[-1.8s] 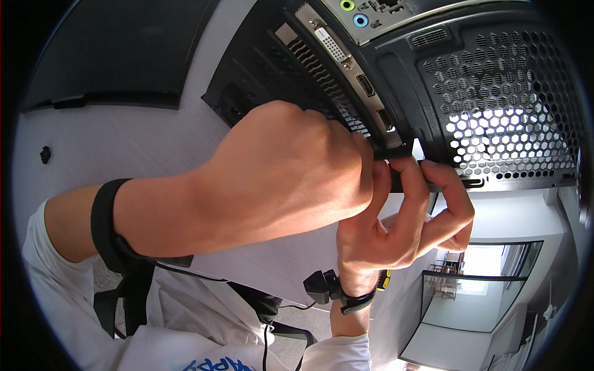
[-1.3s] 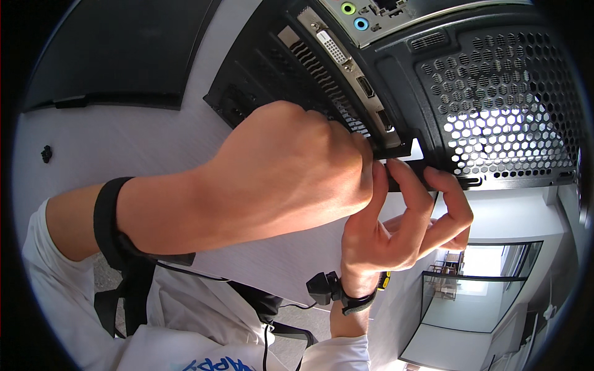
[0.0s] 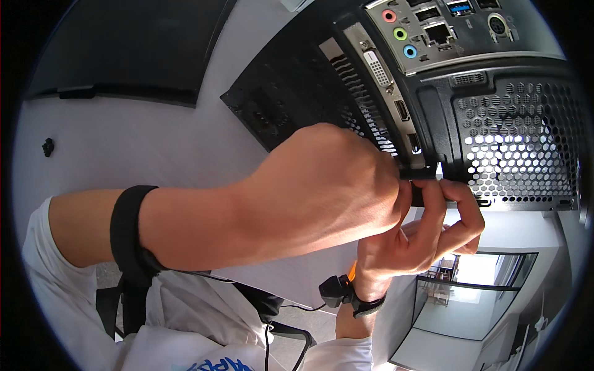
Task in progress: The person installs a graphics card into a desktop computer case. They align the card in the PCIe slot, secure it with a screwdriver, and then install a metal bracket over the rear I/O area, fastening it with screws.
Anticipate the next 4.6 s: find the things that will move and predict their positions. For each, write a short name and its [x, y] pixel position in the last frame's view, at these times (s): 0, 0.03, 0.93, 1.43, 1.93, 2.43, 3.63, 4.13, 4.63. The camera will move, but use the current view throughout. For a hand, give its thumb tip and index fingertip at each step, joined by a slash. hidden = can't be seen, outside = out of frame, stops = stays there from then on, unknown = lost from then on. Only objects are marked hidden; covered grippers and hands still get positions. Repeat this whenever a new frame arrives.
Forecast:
black and yellow screwdriver: [394, 288] [394, 288] [394, 288] [412, 278] [461, 303] [453, 269] [441, 255] [435, 248] [445, 249]
small black screw: hidden hidden hidden [365, 133] [361, 139] [357, 140] [363, 141] [365, 143] [365, 146]
left hand: [357, 185]/[340, 185] [358, 185]/[340, 185] [360, 135]/[326, 139] [356, 142]/[331, 151] [357, 142]/[326, 157] [348, 148]/[334, 155] [351, 149]/[334, 158] [357, 141]/[333, 159] [354, 147]/[333, 160]
right hand: [404, 182]/[409, 177] [404, 180]/[409, 176] [359, 284]/[377, 282] [383, 283]/[384, 282] [395, 316]/[395, 296] [400, 297]/[391, 267] [398, 289]/[405, 256] [399, 274]/[419, 251] [413, 276]/[415, 245]

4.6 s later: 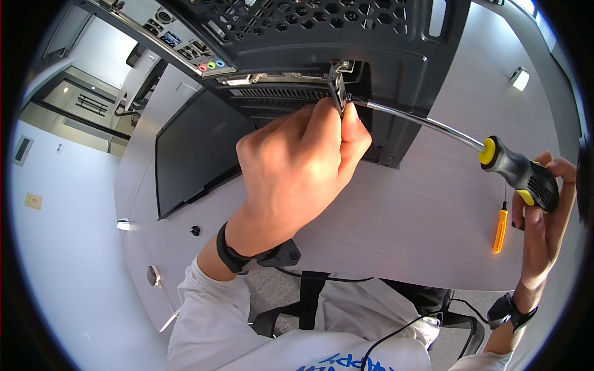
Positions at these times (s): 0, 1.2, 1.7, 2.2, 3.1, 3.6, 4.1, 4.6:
black and yellow screwdriver: [490, 152] [499, 144] [507, 146] [521, 135] [518, 134] [521, 131] [520, 130] [506, 142]
small black screw: [350, 98] [364, 100] [391, 98] [410, 90] [413, 86] [413, 84] [403, 84] [377, 92]
left hand: [344, 108]/[324, 136] [354, 113]/[328, 138] [355, 114]/[337, 135] [359, 124]/[337, 148] [363, 129]/[340, 147] [366, 122]/[340, 144] [361, 120]/[335, 145] [354, 110]/[332, 138]
right hand: [542, 211]/[542, 157] [559, 186]/[543, 135] [566, 176]/[539, 145] [568, 174]/[549, 137] [571, 162]/[542, 138] [570, 166]/[548, 138] unknown

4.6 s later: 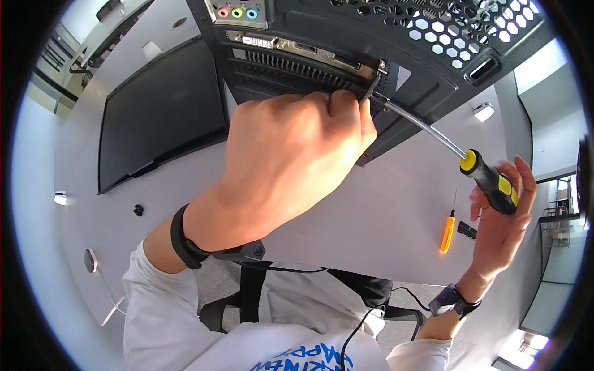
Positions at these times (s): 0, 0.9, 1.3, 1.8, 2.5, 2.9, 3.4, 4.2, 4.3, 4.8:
black and yellow screwdriver: [470, 161] [468, 159] [469, 162] [471, 158] [482, 161] [489, 159] [488, 154] [482, 157] [483, 156] [486, 152]
small black screw: [375, 95] [366, 96] [365, 96] [378, 101] [403, 108] [411, 107] [396, 104] [387, 96] [389, 95] [392, 96]
left hand: [351, 105]/[326, 127] [348, 105]/[324, 126] [357, 110]/[326, 134] [356, 111]/[329, 134] [358, 119]/[331, 140] [357, 123]/[334, 140] [352, 120]/[332, 136] [352, 114]/[328, 135] stops
right hand: [528, 214]/[516, 156] [518, 200]/[498, 169] [487, 205]/[506, 170] [495, 208]/[500, 163] [478, 185]/[505, 158] [490, 194]/[504, 162] [513, 193]/[504, 165] [487, 174]/[502, 160] [488, 178]/[502, 160] [496, 192]/[500, 156]

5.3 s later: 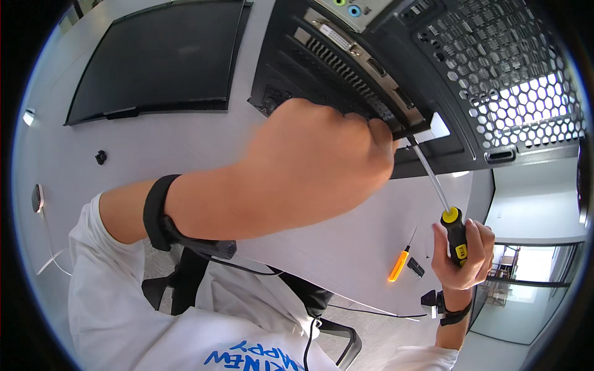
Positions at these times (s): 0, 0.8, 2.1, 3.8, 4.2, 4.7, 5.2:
black and yellow screwdriver: [450, 216] [457, 215] [449, 211] [427, 209] [436, 211] [428, 214] [436, 255]
small black screw: [409, 137] [411, 143] [378, 128] [357, 115] [358, 121] [359, 129] hidden
left hand: [367, 146]/[341, 154] [374, 151]/[346, 158] [374, 143]/[341, 151] [364, 136]/[329, 140] [361, 140]/[337, 137] [368, 147]/[338, 144] [372, 135]/[352, 132]
right hand: [438, 228]/[466, 224] [471, 231]/[471, 215] [463, 258]/[490, 226] [427, 245]/[469, 219] [446, 260]/[462, 224] [422, 256]/[451, 229] [430, 286]/[452, 263]

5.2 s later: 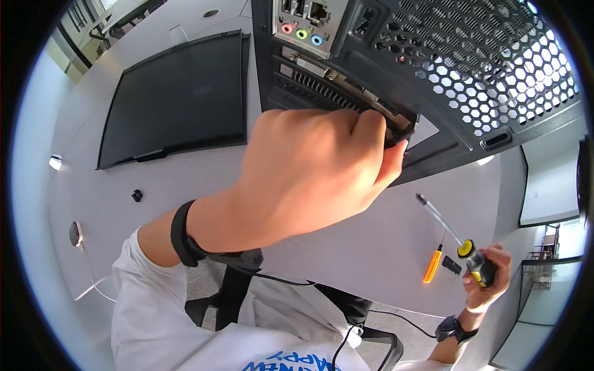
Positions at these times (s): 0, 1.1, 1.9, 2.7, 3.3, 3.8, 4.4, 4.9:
black and yellow screwdriver: [466, 249] [464, 278] [444, 165] [442, 168] [486, 240] [483, 245] [476, 248] [478, 248]
left hand: [375, 144]/[355, 146] [352, 63]/[346, 66] [281, 7]/outside [275, 14]/outside [264, 2]/outside [205, 98]/[203, 42] [252, 83]/[230, 57] [249, 67]/[236, 52]
right hand: [461, 281]/[483, 255] [456, 301]/[473, 279] [459, 201]/[454, 174] [476, 193]/[457, 175] [490, 261]/[486, 247] [480, 261]/[482, 249] [462, 268]/[476, 255] [449, 272]/[459, 262]

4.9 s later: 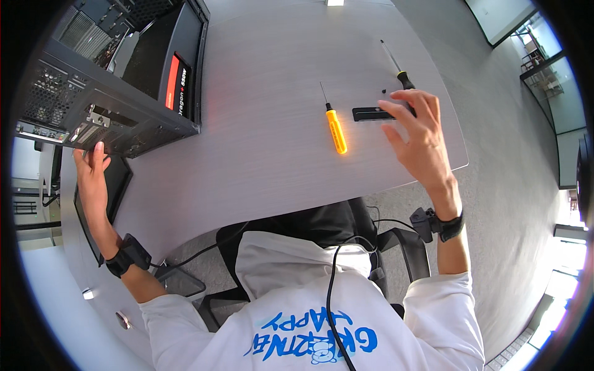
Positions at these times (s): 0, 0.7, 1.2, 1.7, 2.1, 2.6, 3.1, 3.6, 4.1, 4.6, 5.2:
black metal bracket cover: [373, 113] [348, 94] [182, 119] [176, 149] [178, 140] [174, 141] [164, 146] [157, 103] [146, 97] [153, 92] [158, 89]
left hand: [96, 143]/[91, 139] [108, 142]/[99, 150] [114, 159]/[98, 156] [176, 196]/[164, 182] [185, 181]/[169, 190] [196, 186]/[177, 175] [151, 172]/[163, 157] [155, 142]/[174, 122] [183, 163]/[150, 123] [190, 165]/[151, 116] [190, 166]/[155, 114]
right hand: [392, 125]/[387, 106] [365, 97]/[367, 94] [199, 125]/[201, 108] [191, 154]/[190, 142] [185, 175]/[185, 135] [176, 177]/[166, 134] [184, 158]/[142, 115] [158, 116]/[159, 101] [156, 107]/[158, 101] [165, 105]/[164, 103] [165, 104]/[165, 104]

